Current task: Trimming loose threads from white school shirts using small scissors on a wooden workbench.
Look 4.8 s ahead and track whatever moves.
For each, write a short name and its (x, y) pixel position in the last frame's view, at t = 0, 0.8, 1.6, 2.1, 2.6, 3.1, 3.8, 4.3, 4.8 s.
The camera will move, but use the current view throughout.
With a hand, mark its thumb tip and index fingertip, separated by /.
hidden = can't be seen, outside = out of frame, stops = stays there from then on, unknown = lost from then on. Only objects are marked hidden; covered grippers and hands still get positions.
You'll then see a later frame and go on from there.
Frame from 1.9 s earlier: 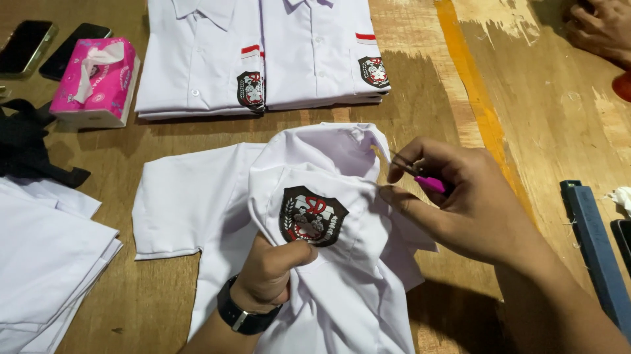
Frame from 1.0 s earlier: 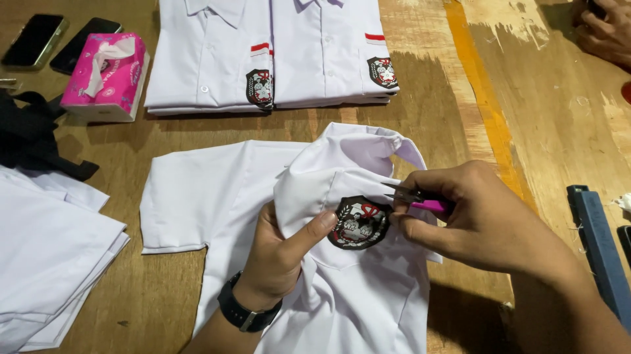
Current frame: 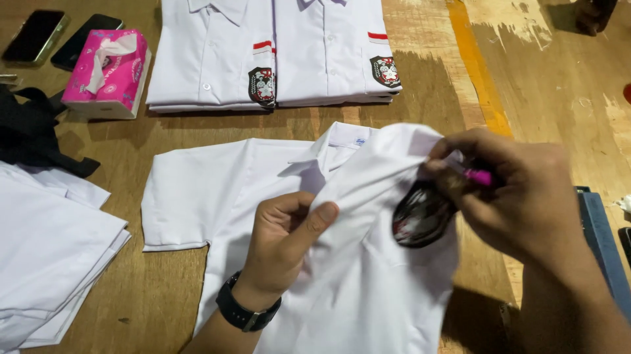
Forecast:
pink-handled thread snips: (471, 174) (413, 200) (403, 199) (411, 211) (399, 198) (420, 228) (468, 138) (424, 182) (392, 229)
left hand: (333, 207)/(315, 237) (346, 234)/(360, 217) (357, 230)/(358, 209) (344, 212)/(355, 203) (343, 214)/(351, 199) (346, 216)/(356, 205) (331, 205)/(325, 199) (330, 210)/(311, 172) (342, 219)/(334, 188)
right hand: (427, 175)/(435, 163) (389, 226)/(371, 211) (376, 218)/(370, 207) (377, 215)/(373, 197) (406, 201)/(392, 181) (387, 243)/(367, 204) (441, 155)/(449, 119) (393, 200)/(396, 208) (370, 223)/(354, 207)

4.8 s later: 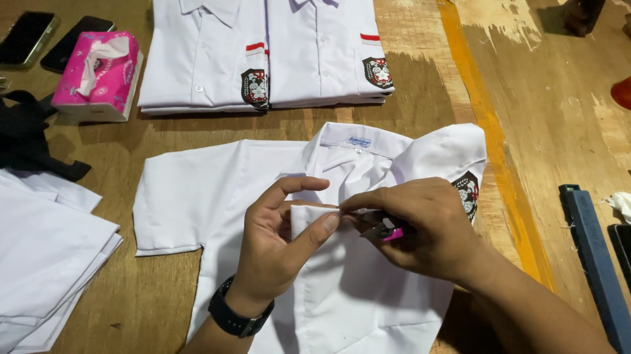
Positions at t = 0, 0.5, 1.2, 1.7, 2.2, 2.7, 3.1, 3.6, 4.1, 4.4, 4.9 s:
white short-sleeved school shirt: (314, 244) (313, 244) (322, 222) (315, 224) (310, 232) (308, 241) (301, 249) (298, 251) (301, 247) (305, 250) (296, 247)
pink-handled thread snips: (385, 230) (504, 99) (448, 135) (420, 202) (370, 227) (546, 228) (428, 265) (416, 254) (574, 297) (506, 288) (388, 267)
left hand: (335, 221)/(327, 190) (333, 218)/(323, 190) (352, 235)/(356, 208) (341, 228)/(346, 219) (333, 223)/(331, 213) (330, 220)/(338, 206) (332, 222)/(339, 210) (333, 223)/(341, 212) (343, 260)/(349, 236) (347, 264)/(341, 191) (344, 248)/(341, 214)
right hand: (363, 224)/(346, 208) (480, 99)/(467, 121) (401, 130)/(421, 145) (378, 212)/(372, 200) (351, 230)/(342, 216) (518, 222)/(549, 205) (378, 252)/(378, 239) (384, 239)/(377, 231) (531, 280)/(549, 272) (455, 271)/(459, 261) (344, 254)/(350, 236)

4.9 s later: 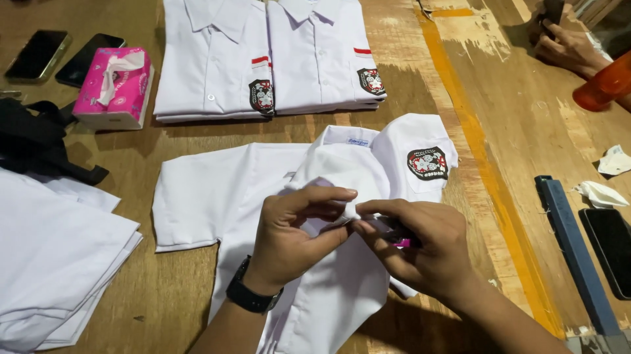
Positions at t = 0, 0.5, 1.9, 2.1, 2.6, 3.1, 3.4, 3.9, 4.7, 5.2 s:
white short-sleeved school shirt: (315, 226) (318, 226) (344, 206) (348, 207) (349, 209) (351, 209) (349, 208) (350, 206) (315, 246) (313, 239)
pink-handled thread snips: (396, 237) (380, 218) (441, 212) (445, 210) (443, 208) (461, 198) (509, 189) outside (409, 240) (407, 214)
left hand: (356, 226)/(354, 195) (337, 215)/(329, 185) (376, 211)/(379, 213) (383, 215)/(384, 212) (391, 206)/(391, 197) (390, 198)/(393, 187) (388, 197)/(386, 191) (375, 187)/(371, 186) (241, 287)/(233, 279) (249, 263)/(258, 231)
right hand: (358, 229)/(362, 214) (359, 217)/(350, 201) (385, 211)/(385, 201) (403, 200)/(395, 200) (404, 194)/(397, 202) (418, 186)/(412, 196) (455, 176)/(448, 184) (618, 165)/(604, 199) (396, 238)/(388, 221) (385, 207)/(379, 201)

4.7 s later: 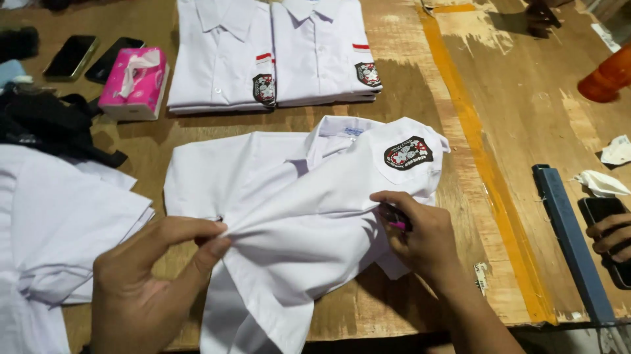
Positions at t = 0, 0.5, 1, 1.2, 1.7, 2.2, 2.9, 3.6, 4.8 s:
white short-sleeved school shirt: (301, 216) (301, 212) (308, 204) (312, 205) (311, 206) (298, 207) (291, 210) (303, 205) (304, 213)
pink-handled thread snips: (395, 219) (390, 191) (397, 210) (402, 208) (400, 203) (437, 154) (431, 160) (438, 163) (386, 210)
left hand: (227, 240)/(221, 233) (240, 228)/(253, 206) (328, 199)/(335, 187) (313, 206)/(315, 181) (287, 203)/(286, 171) (213, 188)/(214, 166) (181, 188)/(169, 180) (356, 207)/(364, 205) (331, 224)/(345, 227)
right hand: (384, 218)/(376, 201) (370, 185)/(363, 178) (378, 192)/(370, 185) (383, 188)/(377, 181) (380, 189)/(378, 175) (418, 147)/(415, 152) (407, 161)/(411, 172) (415, 161)/(415, 173) (355, 225)/(355, 216)

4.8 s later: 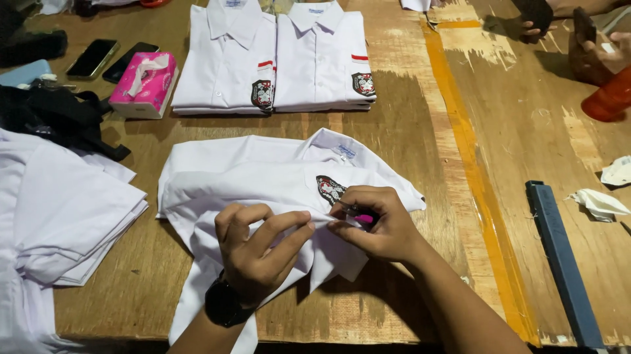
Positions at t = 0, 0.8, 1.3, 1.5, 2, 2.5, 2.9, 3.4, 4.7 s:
white short-sleeved school shirt: (276, 211) (266, 195) (263, 178) (261, 174) (269, 176) (270, 173) (271, 173) (269, 173) (265, 177)
pink-handled thread snips: (360, 214) (383, 159) (380, 164) (381, 170) (357, 179) (368, 170) (375, 163) (485, 106) (387, 156)
left hand: (297, 222)/(312, 226) (321, 181)/(324, 174) (315, 183)/(324, 178) (325, 179)/(323, 178) (319, 183)/(322, 178) (327, 166)/(331, 154) (327, 167)/(330, 160) (330, 168)/(331, 161) (334, 175)/(331, 166)
right hand: (329, 227)/(330, 219) (348, 179)/(350, 172) (334, 177)/(340, 178) (331, 174)/(332, 162) (337, 165)/(343, 167) (347, 157)/(353, 160) (358, 150)/(356, 164) (475, 107)/(449, 136) (372, 164)/(360, 165)

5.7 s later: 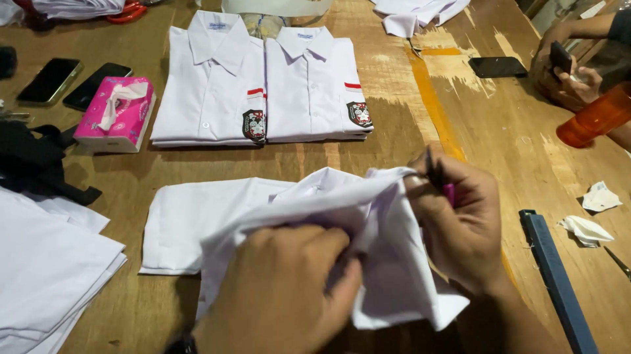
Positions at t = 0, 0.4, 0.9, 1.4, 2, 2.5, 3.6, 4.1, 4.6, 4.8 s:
white short-sleeved school shirt: (320, 231) (307, 234) (299, 243) (295, 258) (296, 255) (298, 255) (300, 252) stops
pink-handled thread snips: (441, 182) (490, 174) (423, 202) (429, 257) (430, 213) (424, 240) (440, 208) (406, 241) (395, 235) (403, 226)
left hand: (356, 264)/(339, 265) (305, 185)/(285, 223) (299, 205)/(296, 206) (320, 225)/(321, 226) (355, 240)/(345, 241) (351, 238)/(330, 243) (361, 237)/(360, 245) (356, 244)/(357, 248) (363, 232)/(356, 239) (362, 225)/(372, 214)
right hand: (411, 188)/(407, 197) (450, 174)/(430, 163) (380, 220)/(363, 170) (386, 282)/(371, 237) (378, 223)/(386, 205) (358, 232)/(371, 223) (390, 219)/(382, 207) (373, 236)/(368, 220) (372, 227)/(379, 215) (380, 213)/(386, 210)

